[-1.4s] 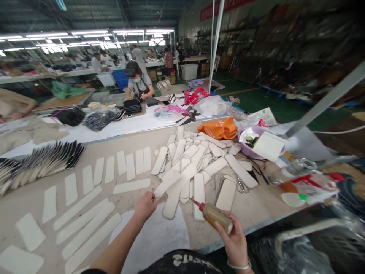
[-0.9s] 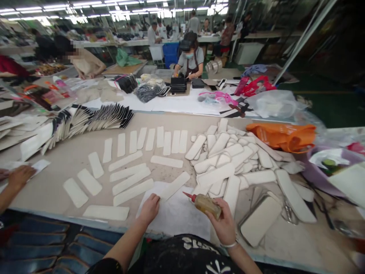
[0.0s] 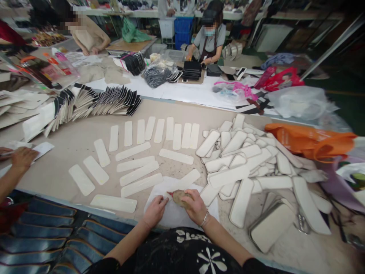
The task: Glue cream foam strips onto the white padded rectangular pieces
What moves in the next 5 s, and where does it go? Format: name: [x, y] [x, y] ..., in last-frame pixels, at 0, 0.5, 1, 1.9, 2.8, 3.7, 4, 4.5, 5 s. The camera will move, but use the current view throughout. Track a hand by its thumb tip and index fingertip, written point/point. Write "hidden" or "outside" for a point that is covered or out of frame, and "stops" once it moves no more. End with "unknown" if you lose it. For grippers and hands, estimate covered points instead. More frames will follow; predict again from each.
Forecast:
glue squeeze bottle with red nozzle: [181, 198] [203, 184] [211, 183] [184, 198] [212, 187] [213, 183] [211, 181] [206, 190] [200, 190]
left hand: [163, 206]/[168, 200] [163, 205]/[168, 200] [164, 205]/[169, 200] [164, 206]/[169, 200] [165, 205]/[168, 201] [168, 201]/[168, 203] stops
right hand: [187, 204]/[181, 200] [206, 190]/[201, 184] [212, 187]/[210, 181] [187, 205]/[184, 200] [216, 194]/[211, 189] [214, 188]/[213, 182] [212, 185]/[211, 179] [207, 195]/[206, 189] [202, 196]/[199, 190]

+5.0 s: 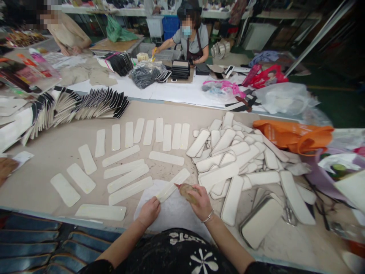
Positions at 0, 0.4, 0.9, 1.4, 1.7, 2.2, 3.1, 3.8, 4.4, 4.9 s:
glue squeeze bottle with red nozzle: [189, 193] [194, 193] [198, 196] [206, 201] [210, 204] [249, 228] [235, 224] [171, 207] [170, 201] [197, 193]
long cream foam strip: [173, 185] [173, 187] [171, 178] [172, 171] stops
long cream foam strip: [219, 174] [219, 174] [219, 174] [219, 174] [219, 174] [221, 174] [184, 188] [168, 193] stops
left hand: [158, 205]/[159, 207] [156, 207]/[156, 208] [150, 187]/[150, 189] [151, 169]/[152, 169] [169, 173]/[169, 173] [204, 184]/[204, 184] [164, 202]/[164, 204] [151, 212]/[154, 210] stops
right hand: [191, 198]/[188, 192] [196, 198]/[193, 192] [200, 202]/[202, 193] [206, 207]/[211, 200] [212, 211]/[219, 205] [249, 237]/[262, 234] [238, 232]/[246, 224] [175, 211]/[173, 205] [176, 206]/[168, 204] [200, 198]/[197, 193]

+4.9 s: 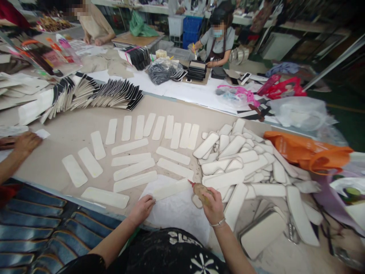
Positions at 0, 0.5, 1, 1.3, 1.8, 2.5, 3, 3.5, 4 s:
glue squeeze bottle with red nozzle: [202, 193] [182, 199] [170, 204] [176, 204] [205, 197] [199, 196] [205, 192] [198, 203] [198, 201]
long cream foam strip: [171, 189] [172, 189] [173, 189] [173, 188] [172, 189] [173, 188] [173, 188] [174, 190] [162, 198]
left hand: [154, 203]/[156, 203] [154, 203]/[156, 204] [154, 203]/[156, 203] [154, 202]/[156, 203] [154, 202]/[156, 202] [154, 201]/[155, 203] [154, 201]/[156, 202] [153, 203]/[154, 205] [137, 206]/[139, 207]
right hand: [204, 199]/[202, 193] [186, 205]/[184, 199] [176, 209]/[169, 205] [182, 211]/[175, 207] [209, 205]/[205, 199] [203, 202]/[199, 197] [207, 196]/[205, 191] [199, 208]/[198, 201] [200, 207]/[202, 200]

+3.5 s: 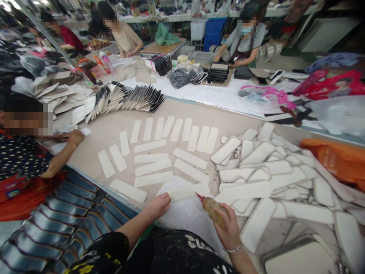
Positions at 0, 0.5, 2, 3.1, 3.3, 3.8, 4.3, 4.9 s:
glue squeeze bottle with red nozzle: [213, 210] [214, 209] [266, 252] [276, 257] [278, 258] [215, 224] [194, 217] [183, 219]
long cream foam strip: [188, 193] [176, 198] [171, 188] stops
long cream foam strip: [246, 190] [246, 190] [246, 190] [249, 197] [225, 204] [187, 209] [184, 207] [182, 210]
left hand: [168, 202]/[168, 204] [153, 202]/[155, 204] [217, 197]/[216, 195] [225, 204]/[225, 202] [200, 210]/[200, 211] [167, 216]/[168, 216] [165, 217]/[166, 218] [163, 218]/[166, 217]
right hand: [215, 216]/[214, 208] [216, 215]/[218, 208] [267, 263]/[282, 262] unknown

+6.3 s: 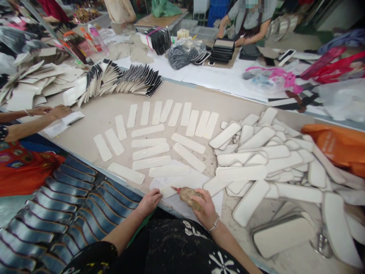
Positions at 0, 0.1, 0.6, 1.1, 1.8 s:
glue squeeze bottle with red nozzle: [189, 197] [184, 197] [180, 202] [211, 194] [203, 192]
right hand: [194, 202]/[192, 197] [187, 203]/[184, 198] [187, 208]/[180, 205] [216, 201]/[210, 195] [208, 199]/[201, 195]

